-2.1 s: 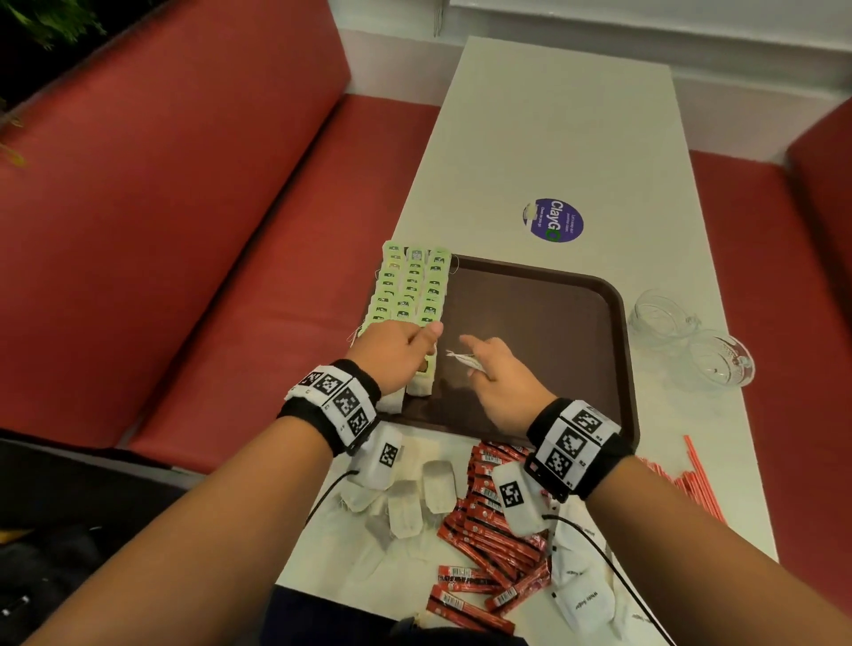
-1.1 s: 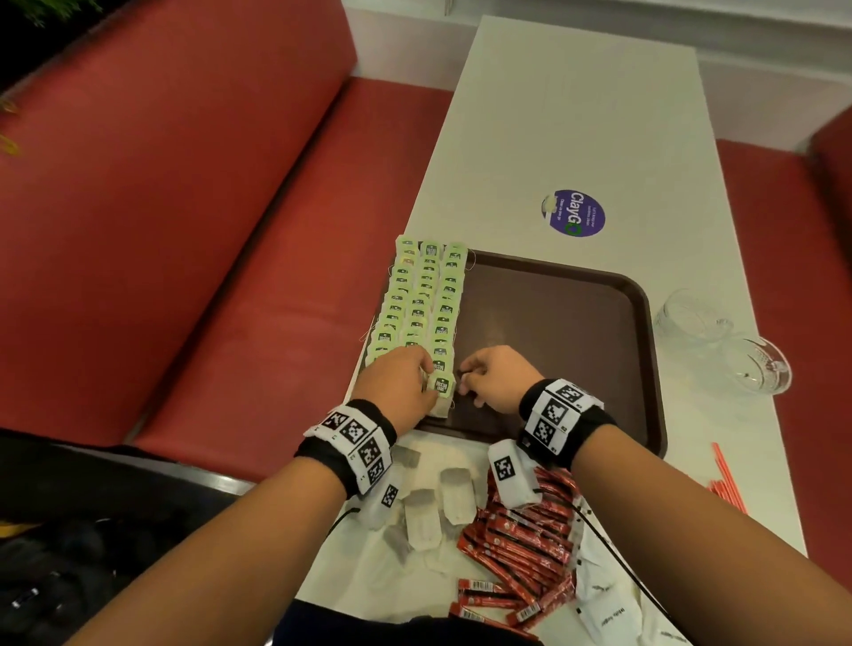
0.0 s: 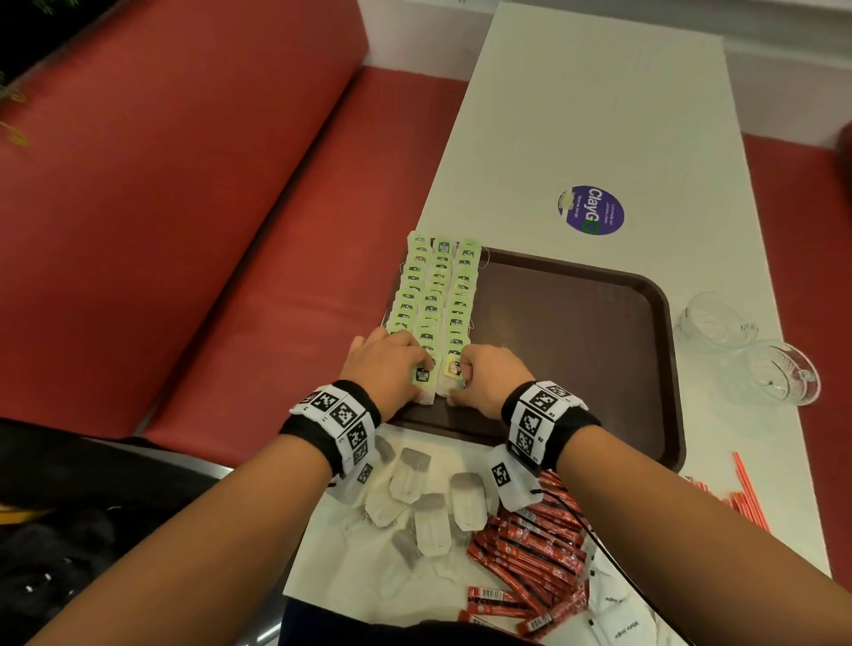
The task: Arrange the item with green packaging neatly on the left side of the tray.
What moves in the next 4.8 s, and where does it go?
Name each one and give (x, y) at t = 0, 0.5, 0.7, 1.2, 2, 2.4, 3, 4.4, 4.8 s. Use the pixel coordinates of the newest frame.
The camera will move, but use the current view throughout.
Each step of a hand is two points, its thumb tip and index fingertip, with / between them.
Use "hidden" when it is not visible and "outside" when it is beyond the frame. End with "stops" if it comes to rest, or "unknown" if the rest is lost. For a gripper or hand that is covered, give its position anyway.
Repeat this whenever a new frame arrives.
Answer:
green-tagged tea bag: (409, 474) (409, 474) (409, 474) (409, 474) (416, 471) (416, 454) (417, 396) (428, 372) (420, 384)
left hand: (427, 392)/(432, 364) (400, 404)/(398, 359) (397, 389)/(400, 353) (405, 378)/(402, 340) (413, 484)/(413, 473) (416, 429)/(419, 431) (403, 387)/(412, 382) (418, 356)/(419, 361) (421, 364)/(416, 365)
right hand: (450, 401)/(469, 381) (445, 386)/(460, 361) (448, 387)/(465, 365) (444, 388)/(463, 361) (471, 531)/(467, 497) (467, 449)/(477, 465) (430, 411)/(439, 398) (433, 393)/(442, 359) (438, 461)/(442, 436)

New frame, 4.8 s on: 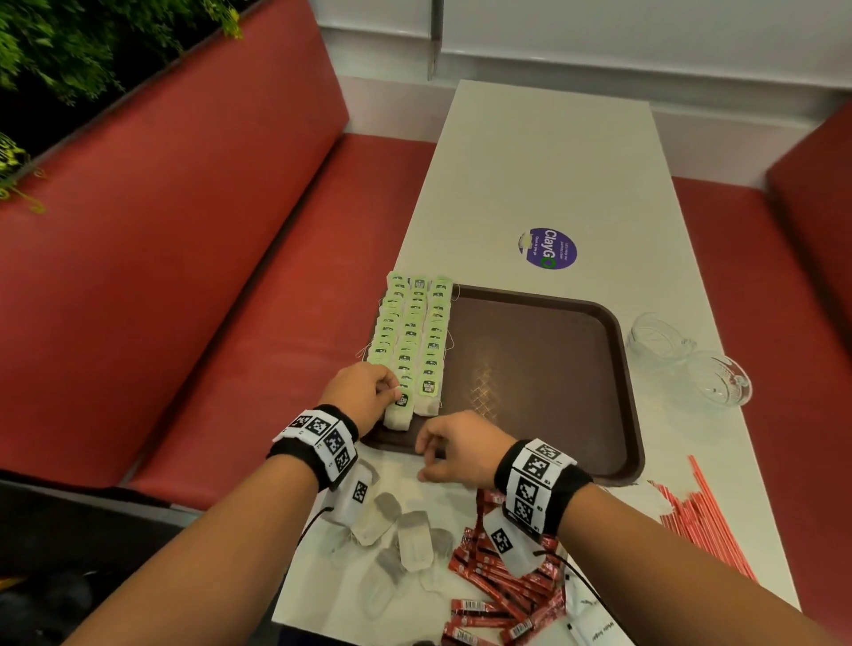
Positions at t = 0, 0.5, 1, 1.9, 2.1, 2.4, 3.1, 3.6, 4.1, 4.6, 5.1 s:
green-tagged tea bag: (377, 519) (377, 519) (375, 517) (420, 420) (419, 425) (425, 407) (424, 416) (425, 406) stops
green-tagged tea bag: (415, 541) (415, 541) (422, 527) (451, 436) (457, 417) (465, 421) (446, 398) (368, 405) (374, 408) stops
green-tagged tea bag: hidden hidden hidden (435, 557) (435, 557) (435, 557) (435, 557) (435, 557) (435, 557) (435, 557) (437, 522)
left hand: (399, 390)/(395, 392) (407, 401)/(392, 398) (360, 550)/(377, 511) (411, 412)/(417, 411) (415, 409)/(418, 407) (421, 391)/(423, 383) (440, 379)/(430, 397) (365, 412)/(352, 397) (376, 421)/(361, 416) (388, 474)/(397, 460) (396, 495)/(389, 473)
right hand: (417, 477)/(420, 455) (412, 544)/(411, 497) (422, 502)/(420, 500) (427, 444)/(427, 420) (457, 434)/(457, 407) (461, 426)/(463, 425) (446, 399)/(451, 397) (433, 419)/(447, 396) (433, 419)/(439, 392) (430, 488)/(434, 468) (435, 539)/(426, 521)

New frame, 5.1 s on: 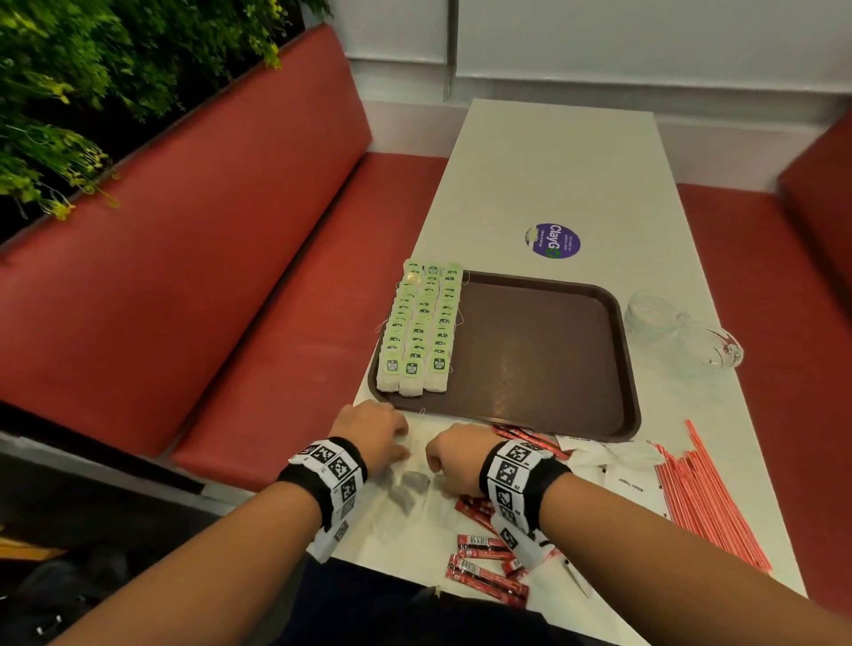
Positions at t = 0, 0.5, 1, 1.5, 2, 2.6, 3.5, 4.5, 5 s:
green-tagged tea bag: (408, 428) (409, 435) (426, 392) (410, 373) (412, 382) stops
green-tagged tea bag: (445, 464) (448, 429) (452, 392) (456, 367) (462, 367) (440, 372) (434, 377) stops
green-tagged tea bag: (376, 480) (376, 480) (376, 480) (376, 480) (376, 480) (376, 480) (376, 480) (378, 431) (401, 384)
green-tagged tea bag: (415, 484) (415, 484) (415, 484) (415, 484) (415, 484) (415, 484) (415, 484) (427, 423) (432, 392)
left hand: (409, 446)/(403, 430) (403, 429)/(403, 433) (410, 396)/(419, 394) (407, 367)/(408, 371) (415, 382)/(401, 362) (435, 373)/(428, 377) (402, 409)/(405, 407) (384, 444)/(388, 429) (413, 387)/(415, 388)
right hand: (444, 483)/(436, 469) (460, 433)/(464, 432) (431, 401)/(432, 396) (443, 369)/(439, 366) (463, 371)/(460, 366) (453, 358)/(454, 361) (428, 417)/(427, 399) (460, 423)/(432, 416) (412, 400)/(417, 389)

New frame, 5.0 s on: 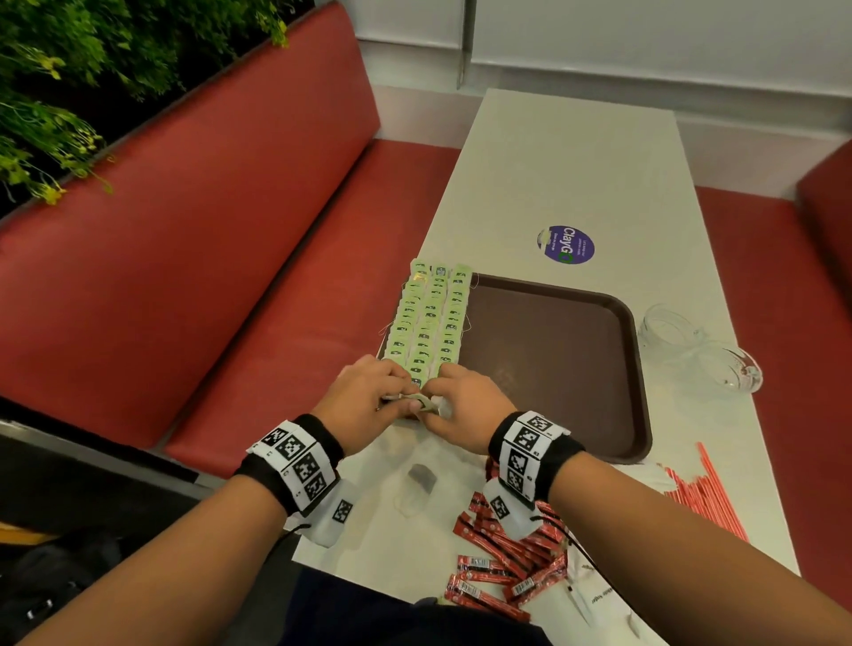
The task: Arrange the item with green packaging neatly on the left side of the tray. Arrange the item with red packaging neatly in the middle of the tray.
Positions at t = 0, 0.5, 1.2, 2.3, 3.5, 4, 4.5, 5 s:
green-tagged tea bag: (406, 398) (390, 387) (392, 386) hidden hidden hidden hidden (391, 380)
green-tagged tea bag: (438, 406) (454, 400) (448, 389) (441, 392) (444, 371) stops
green-tagged tea bag: (417, 489) (417, 489) (417, 489) (417, 489) (436, 390) (440, 393) stops
left hand: (419, 403)/(420, 403) (390, 373)/(395, 375) (404, 399)/(393, 383) (412, 392)/(397, 376) (427, 385)/(427, 390) (439, 394)/(430, 372) (443, 388)/(438, 386) (517, 478)/(513, 452)
right hand: (416, 414)/(422, 402) (452, 414)/(453, 384) (441, 392)/(447, 390) (442, 396)/(457, 372) (475, 405)/(460, 385) (469, 402)/(452, 402) (478, 395)/(457, 383) (534, 478)/(530, 452)

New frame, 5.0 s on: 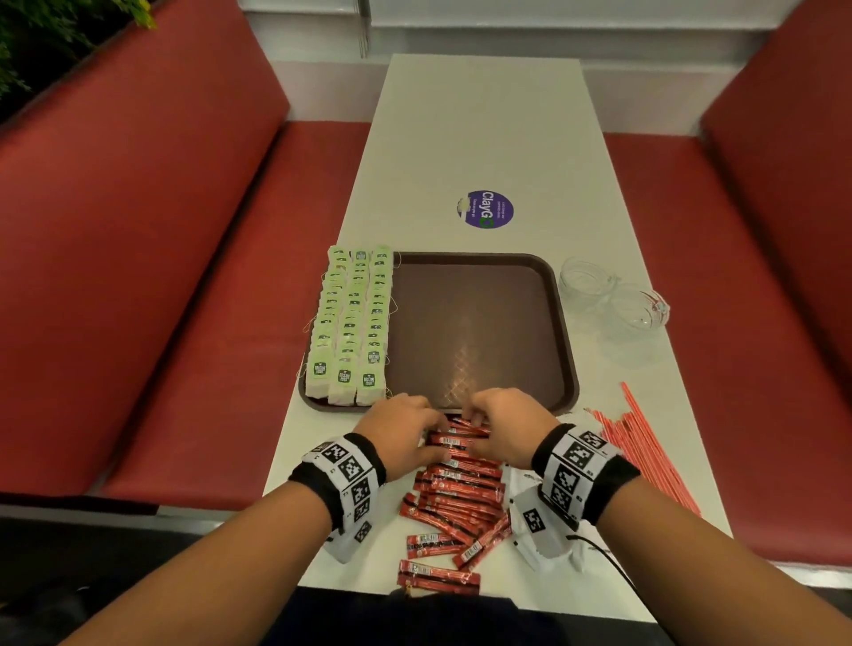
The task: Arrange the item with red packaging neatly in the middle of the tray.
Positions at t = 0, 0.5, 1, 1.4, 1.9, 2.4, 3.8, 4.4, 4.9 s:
red Nescafe sachet: (439, 577) (439, 577) (452, 584) (438, 497) (421, 392) (422, 282) (428, 263) stops
red Nescafe sachet: (459, 424) (461, 420) (454, 428) (449, 442) (447, 375) (449, 310) (428, 276) stops
left hand: (453, 450)/(449, 425) (447, 429)/(441, 423) (440, 596)/(433, 563) (439, 497)/(428, 490) (410, 394)/(413, 380) (405, 282)/(404, 282) (413, 274)/(412, 273) (421, 273)/(420, 268) (426, 277)/(421, 271)
right hand: (468, 447)/(462, 423) (470, 430)/(470, 427) (471, 446)/(467, 450) (454, 456)/(458, 467) (435, 387)/(437, 394) (458, 308)/(455, 330) (454, 352)/(453, 331) (465, 413)/(456, 413) (466, 409)/(456, 412)

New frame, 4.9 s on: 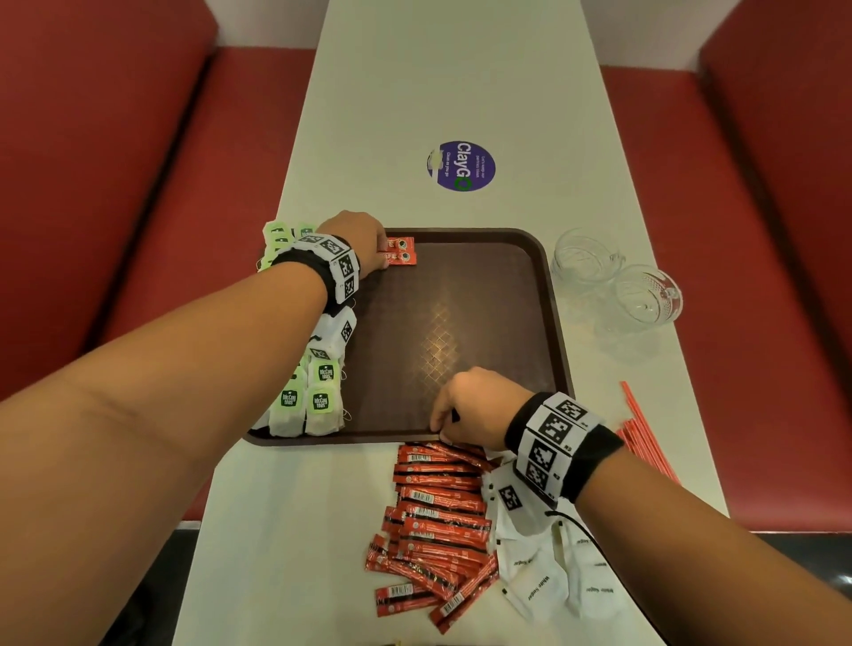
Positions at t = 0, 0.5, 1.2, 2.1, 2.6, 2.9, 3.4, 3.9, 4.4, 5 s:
red Nescafe sachet: hidden (445, 453) (446, 447) (423, 388) (394, 273) stops
red Nescafe sachet: hidden hidden (455, 452) (447, 387) (444, 333) (431, 319) (438, 315) (400, 288) (396, 284) (381, 291)
left hand: (389, 258)/(383, 250) (436, 447)/(425, 437) (432, 477)/(432, 448) (418, 398)/(421, 386) (381, 271)/(378, 265) (383, 266)/(381, 261) (444, 295)/(439, 292) (384, 285)/(380, 284) (380, 277)/(378, 273) (424, 373)/(418, 374)
right hand: (443, 430)/(431, 431) (459, 468)/(470, 448) (464, 455)/(466, 440) (432, 391)/(445, 409) (456, 342)/(459, 343) (443, 328)/(443, 331) (446, 324)/(440, 320) (444, 397)/(443, 376) (441, 465)/(445, 457) (452, 478)/(464, 466)

